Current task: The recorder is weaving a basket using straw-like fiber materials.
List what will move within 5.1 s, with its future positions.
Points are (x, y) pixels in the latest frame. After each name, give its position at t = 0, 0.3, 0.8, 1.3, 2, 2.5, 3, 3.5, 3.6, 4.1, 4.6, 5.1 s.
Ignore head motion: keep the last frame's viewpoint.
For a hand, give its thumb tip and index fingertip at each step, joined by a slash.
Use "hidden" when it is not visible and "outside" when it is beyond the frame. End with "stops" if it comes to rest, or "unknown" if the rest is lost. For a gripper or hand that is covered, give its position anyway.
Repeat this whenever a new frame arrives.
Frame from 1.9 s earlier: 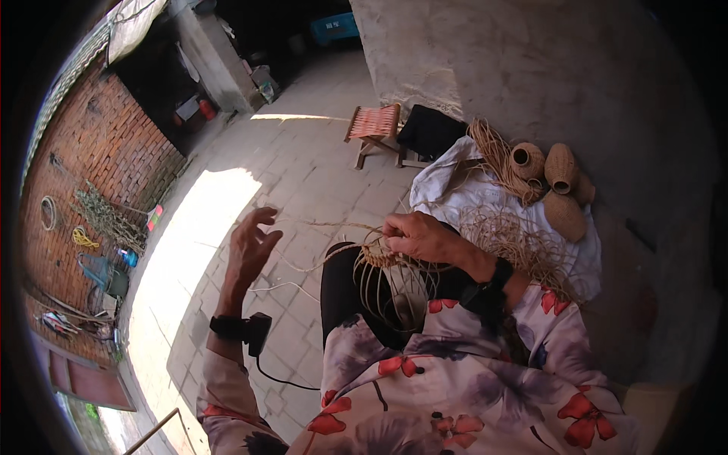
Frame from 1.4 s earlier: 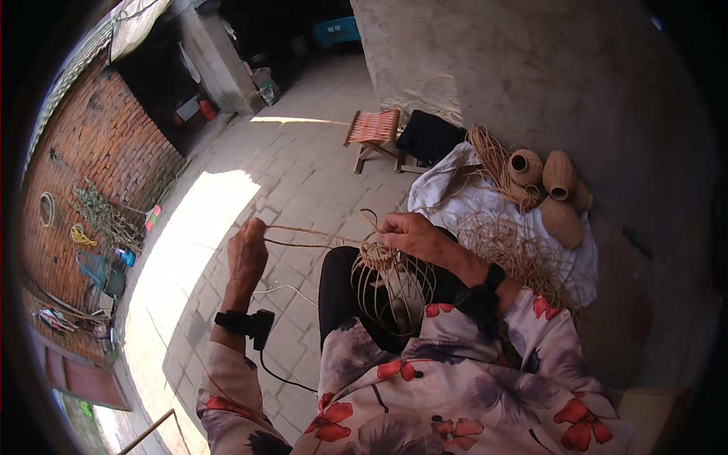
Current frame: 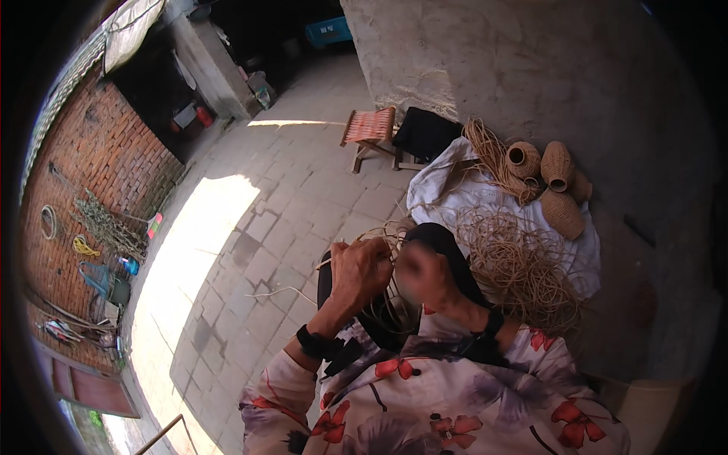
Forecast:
partly woven basket frame: (390, 287) (391, 287) (385, 288) (384, 288) (386, 285) (390, 299) (391, 305) (387, 305) (385, 303) (378, 298) (363, 291) (368, 280)
long straw weaving strand: (330, 259) (331, 254) (387, 239) (386, 232) (382, 235) (386, 262) (384, 261) (383, 268) (383, 272) (375, 261) (361, 263) (365, 249)
left hand: (387, 262)/(385, 253) (385, 256)/(385, 245) (377, 254)/(381, 245) (388, 259)/(391, 246) (390, 266)/(389, 256) (383, 274)/(379, 267) (384, 279)/(377, 263) (382, 281)/(373, 264) (380, 280)/(370, 264) (366, 280)/(361, 260) (346, 290)/(347, 261) (339, 276)/(340, 257)
right hand: (398, 270)/(404, 265) (399, 271)/(409, 268) (399, 262)/(406, 263) (391, 265)/(398, 254) (406, 272)/(404, 269) (397, 275)/(401, 272) (392, 277)/(396, 273) (391, 278)/(395, 272) (393, 277)/(397, 272) (390, 272)/(393, 270) (384, 279)/(378, 275) (390, 261)/(395, 255)

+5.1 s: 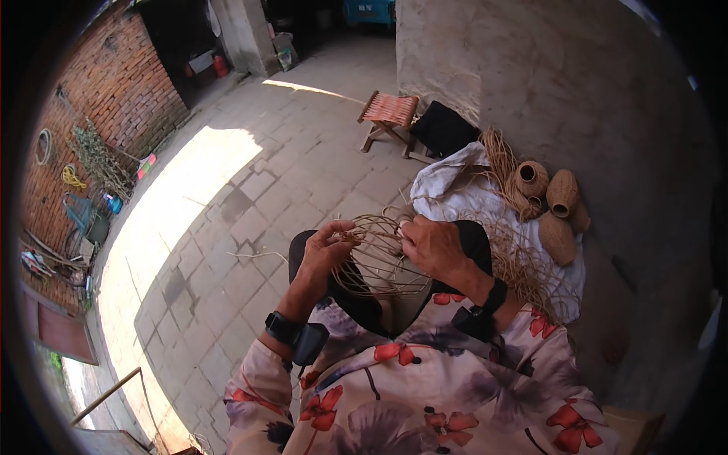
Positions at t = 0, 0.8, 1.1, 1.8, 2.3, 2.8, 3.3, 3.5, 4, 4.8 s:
partly woven basket frame: (379, 257) (390, 264) (388, 266) (376, 278) (379, 280) (382, 282) (381, 281) (383, 282) (391, 270) (398, 262)
long straw weaving strand: (381, 225) (390, 204) (359, 189) (384, 183) (399, 207) (386, 196) (347, 193) (367, 195) (376, 182) (395, 179)
left hand: (351, 247)/(354, 228) (363, 255)/(363, 241) (357, 248)/(359, 241) (349, 225)/(351, 226) (351, 233)/(350, 230) (352, 245)/(346, 239) (352, 233)/(342, 227) (355, 235)/(348, 239) (370, 218)/(357, 228) (390, 199)/(367, 210)
right hand: (405, 243)/(410, 238) (404, 183)/(402, 171) (389, 225)/(386, 209) (358, 244)/(359, 240) (360, 252)/(365, 246) (374, 263)/(374, 258) (374, 259)/(375, 257) (378, 273)/(384, 267) (385, 251)/(395, 248) (396, 232)/(403, 230)

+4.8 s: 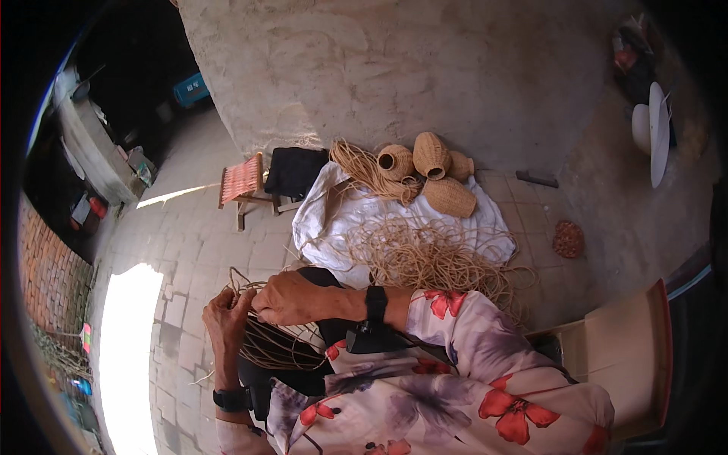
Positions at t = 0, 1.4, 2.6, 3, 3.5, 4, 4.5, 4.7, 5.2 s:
partly woven basket frame: (282, 337) (281, 338) (270, 327) (280, 330) (283, 323) (284, 324) (281, 326) (280, 326) (288, 330)
long straw weaving strand: (237, 272) (260, 307) (230, 292) (224, 307) (281, 303) (282, 287) (259, 316) (258, 313) (220, 309)
left hand: (244, 289)/(235, 307) (247, 317)/(253, 313) (230, 316)/(238, 310) (229, 321)/(241, 312) (228, 325)/(234, 321) (227, 328)/(234, 326) (227, 332)/(233, 328) (228, 332)/(234, 329) (233, 333)/(237, 329)
right hand: (260, 316)/(267, 309) (281, 338)/(291, 327) (238, 297)/(238, 295) (215, 292)/(220, 295) (306, 301)/(307, 294) (304, 270)/(308, 282) (296, 312)/(293, 311) (287, 306)/(281, 305) (267, 319)/(253, 318)

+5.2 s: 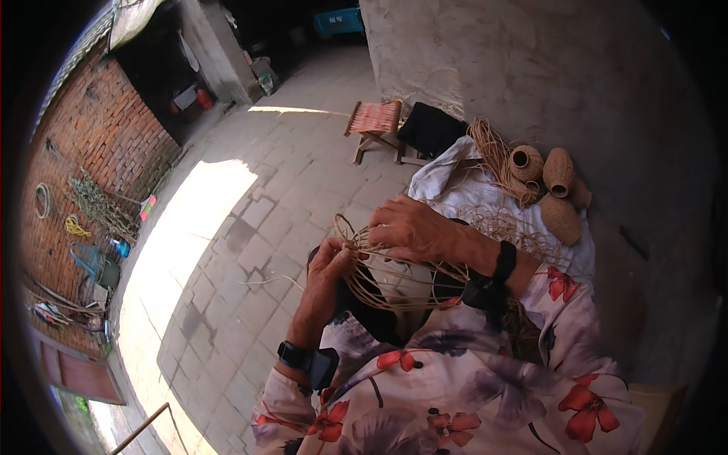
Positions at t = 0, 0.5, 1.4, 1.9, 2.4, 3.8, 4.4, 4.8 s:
partly woven basket frame: (406, 270) (403, 267) (403, 266) (397, 266) (383, 262) (393, 284) (406, 283) (394, 274)
long straw weaving strand: (345, 222) (358, 207) (388, 252) (451, 267) (421, 266) (397, 247) (418, 212) (536, 188)
left hand: (347, 251)/(352, 249) (343, 248)/(348, 248) (336, 249)/(342, 253) (331, 249)/(338, 252) (345, 243)/(346, 240) (393, 258)/(386, 238) (401, 259)/(398, 255) (387, 247)/(383, 251)
right hand: (389, 251)/(377, 244) (403, 242)/(402, 241) (457, 250)/(453, 236) (548, 224)/(550, 224) (438, 250)/(436, 246) (404, 253)/(411, 247) (422, 178)/(427, 175) (644, 118)/(638, 118)

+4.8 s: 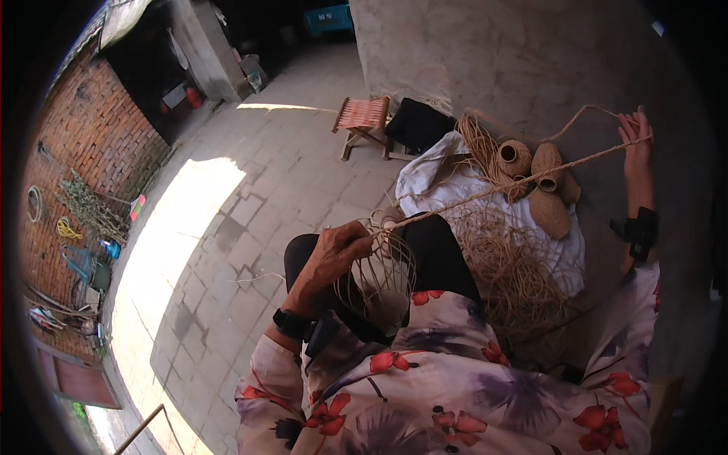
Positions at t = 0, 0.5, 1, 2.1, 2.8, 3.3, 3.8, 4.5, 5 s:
partly woven basket frame: (379, 270) (391, 273) (395, 270) (402, 268) (393, 269) (394, 271) (411, 268) (395, 265) (405, 268)
long straw weaving strand: (523, 182) (403, 222) (465, 272) (437, 227) (414, 243) (417, 235) (469, 242) (499, 231) (417, 240)
left hand: (371, 242)/(367, 246) (389, 254)/(383, 246) (400, 253)/(396, 243) (402, 241)/(395, 234) (414, 232)/(412, 224) (410, 242)/(410, 232) (406, 252)/(405, 245) (381, 239)/(380, 236) (398, 240)/(406, 225)
right hand: (634, 113)/(628, 113) (420, 225)/(418, 207) (407, 270)/(414, 268) (452, 228)/(454, 224) (408, 266)/(418, 255) (411, 257)/(418, 259) (515, 253)/(507, 270) (602, 223)/(606, 224) (430, 254)/(429, 252)

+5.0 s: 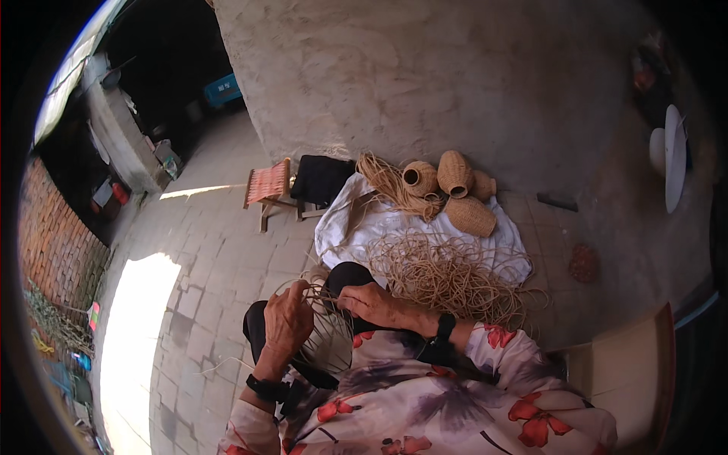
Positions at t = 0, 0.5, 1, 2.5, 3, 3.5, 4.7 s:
long straw weaving strand: (324, 298) (316, 283) (341, 278) (329, 308) (320, 291) (326, 283) (324, 299)
left hand: (306, 304)/(307, 289) (305, 305)/(300, 288) (308, 303)/(304, 302) (313, 320)/(306, 314) (311, 309)/(304, 306) (313, 310)/(306, 307) (316, 313)/(318, 294)
right hand: (339, 307)/(340, 304) (322, 290)/(319, 280) (358, 284)/(376, 277) (334, 333)/(339, 329) (328, 290)/(333, 287) (339, 277)/(342, 274) (328, 321)/(332, 318)

